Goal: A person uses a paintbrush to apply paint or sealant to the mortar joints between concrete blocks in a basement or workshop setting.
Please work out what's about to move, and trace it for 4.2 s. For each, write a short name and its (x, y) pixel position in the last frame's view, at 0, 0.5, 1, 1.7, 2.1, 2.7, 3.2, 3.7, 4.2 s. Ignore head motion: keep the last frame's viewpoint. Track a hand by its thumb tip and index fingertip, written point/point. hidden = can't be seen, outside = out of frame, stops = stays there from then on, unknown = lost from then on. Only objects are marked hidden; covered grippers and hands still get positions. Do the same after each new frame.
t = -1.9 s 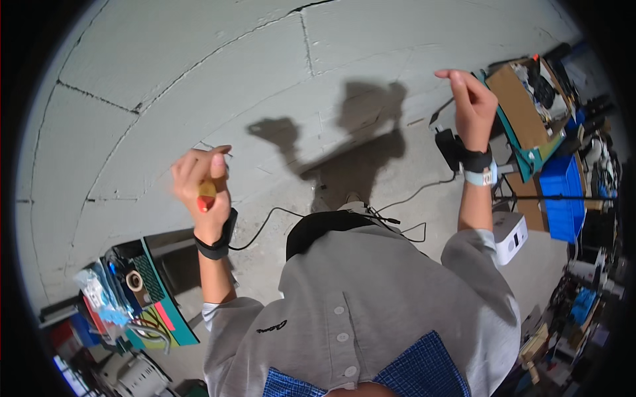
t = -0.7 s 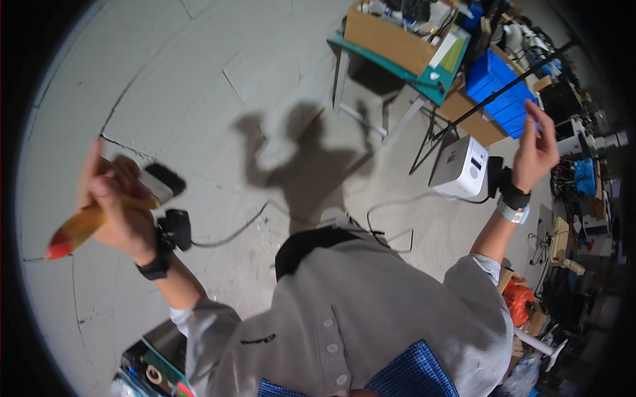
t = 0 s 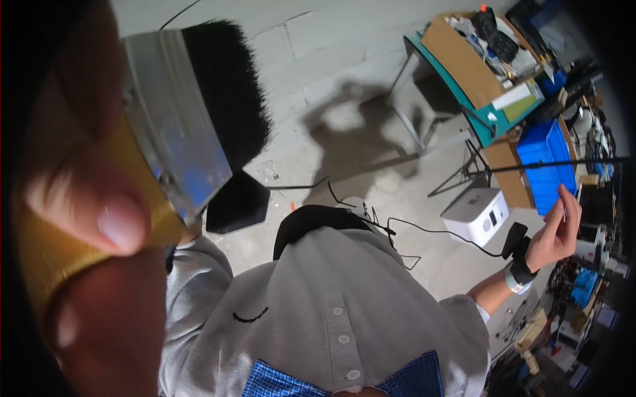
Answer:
yellow-handled paintbrush with red tip: (139, 174) (51, 306) hidden hidden hidden hidden hidden hidden hidden
right hand: (560, 199)/(562, 185) (559, 163)/(554, 139) (468, 266)/(453, 262) unknown

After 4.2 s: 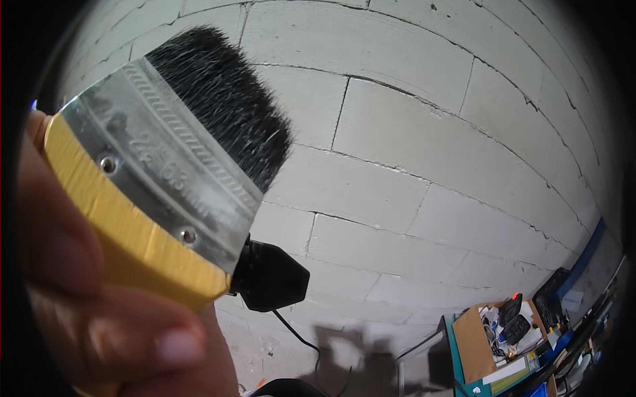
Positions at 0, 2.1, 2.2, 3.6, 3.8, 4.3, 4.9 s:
yellow-handled paintbrush with red tip: (134, 218) (242, 320) (242, 319) (326, 253) (320, 240) (314, 244) (307, 253)
left hand: (195, 262)/(192, 187) (260, 313)/(261, 312) (259, 313)/(261, 311) (237, 309)/(242, 306) (227, 310)/(233, 307) (216, 305)/(220, 303) (204, 290)/(208, 289)
right hand: (495, 233)/(500, 218) (400, 347)/(397, 339) (399, 346)/(395, 339) (326, 264)/(329, 255) (316, 253)/(323, 241) (303, 256)/(310, 240) (303, 253)/(307, 245)

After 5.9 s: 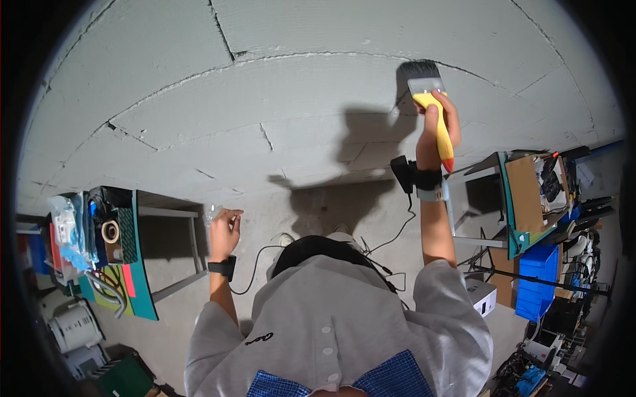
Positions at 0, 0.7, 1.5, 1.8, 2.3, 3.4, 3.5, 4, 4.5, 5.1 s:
yellow-handled paintbrush with red tip: (430, 104) (415, 122) (430, 122) (437, 112) (411, 109) (414, 140) (411, 139) (375, 137) (350, 122) (343, 100)
left hand: (237, 214)/(241, 209) (239, 223)/(242, 218) (251, 223)/(253, 218) (259, 225)/(262, 220) (260, 224)/(262, 218) (221, 221)/(224, 216) (219, 224)/(223, 220) (210, 229)/(213, 225) (213, 227)/(217, 223) (228, 217)/(232, 213)
right hand: (432, 104)/(431, 90) (413, 116)/(408, 108) (430, 120)/(424, 114) (438, 114)/(434, 106) (408, 109)/(406, 100) (411, 136)/(411, 127) (408, 135)/(408, 126) (367, 138)/(363, 129) (340, 124)/(333, 114) (348, 109)/(341, 94)

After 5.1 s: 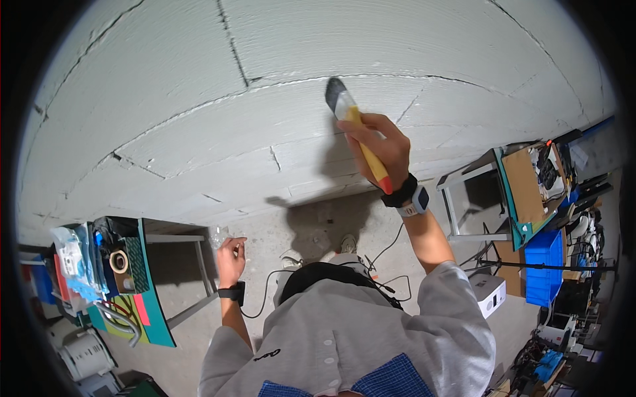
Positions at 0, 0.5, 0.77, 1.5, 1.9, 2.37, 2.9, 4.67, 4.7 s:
yellow-handled paintbrush with red tip: (353, 121) (389, 118) (445, 113) (261, 148) (178, 174) (142, 168) (228, 133) (154, 183) (154, 182)
left hand: (241, 241)/(244, 237) (247, 247)/(249, 238) (253, 250)/(254, 242) (229, 277)/(227, 270) (217, 284)/(217, 278) (207, 289)/(207, 284) (215, 264)/(217, 258) (185, 263)/(186, 257) (185, 262)/(186, 257)
right hand: (358, 129)/(352, 116) (387, 127)/(384, 115) (438, 117)/(440, 106) (261, 156)/(248, 147) (178, 187)/(173, 180) (145, 179)/(141, 175) (231, 142)/(224, 139) (164, 193)/(147, 188) (163, 192)/(146, 188)

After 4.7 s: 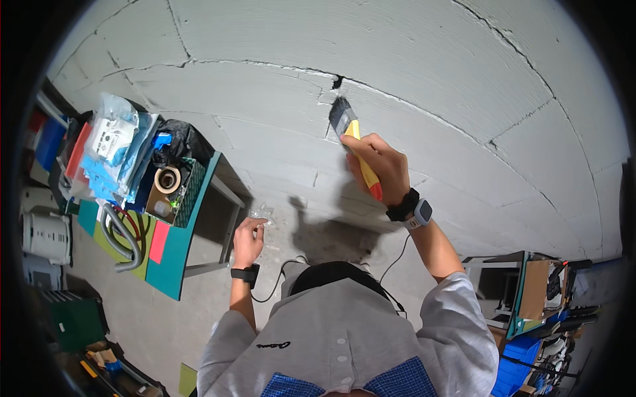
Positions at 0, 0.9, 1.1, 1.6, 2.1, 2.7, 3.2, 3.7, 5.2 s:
yellow-handled paintbrush with red tip: (353, 138) (426, 165) (411, 164) (451, 177) (494, 197) (518, 216) (509, 215) (377, 173) (446, 186)
left hand: (260, 224)/(264, 219) (274, 208)/(279, 204) (280, 210)/(285, 207) (313, 200)/(317, 197) (338, 196)/(344, 192) (331, 202)/(336, 198) (314, 212)/(316, 208) (273, 232)/(276, 226) (297, 219)/(301, 216)
right hand: (350, 153)/(344, 137) (423, 175)/(421, 161) (413, 175)/(412, 161) (449, 187)/(451, 177) (489, 205)/(490, 197) (513, 219)/(517, 212) (505, 218)/(510, 210) (378, 183)/(371, 174) (441, 193)/(443, 181)

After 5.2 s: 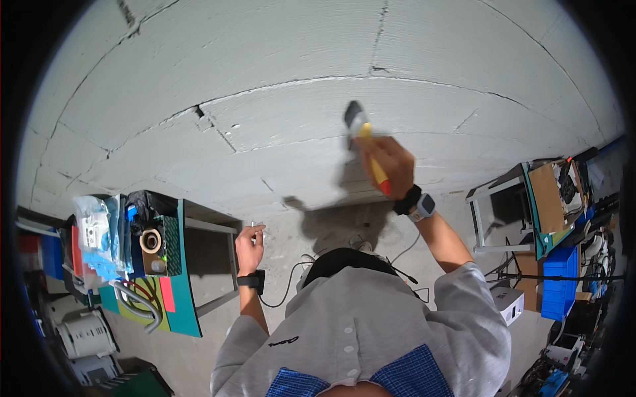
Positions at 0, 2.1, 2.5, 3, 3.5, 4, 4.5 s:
yellow-handled paintbrush with red tip: (365, 139) (284, 164) (257, 155) (300, 147) (353, 143) (393, 136) (430, 138)
left hand: (259, 229)/(263, 224) (252, 247)/(254, 240) (246, 245)/(248, 238) (257, 231)/(259, 226) (268, 220)/(272, 215) (274, 213)/(279, 208) (279, 206)/(284, 202)
right hand: (365, 148)/(358, 136) (291, 173)/(277, 166) (263, 166)/(250, 159) (307, 159)/(295, 148) (358, 154)/(348, 145) (399, 145)/(393, 136) (431, 147)/(429, 138)

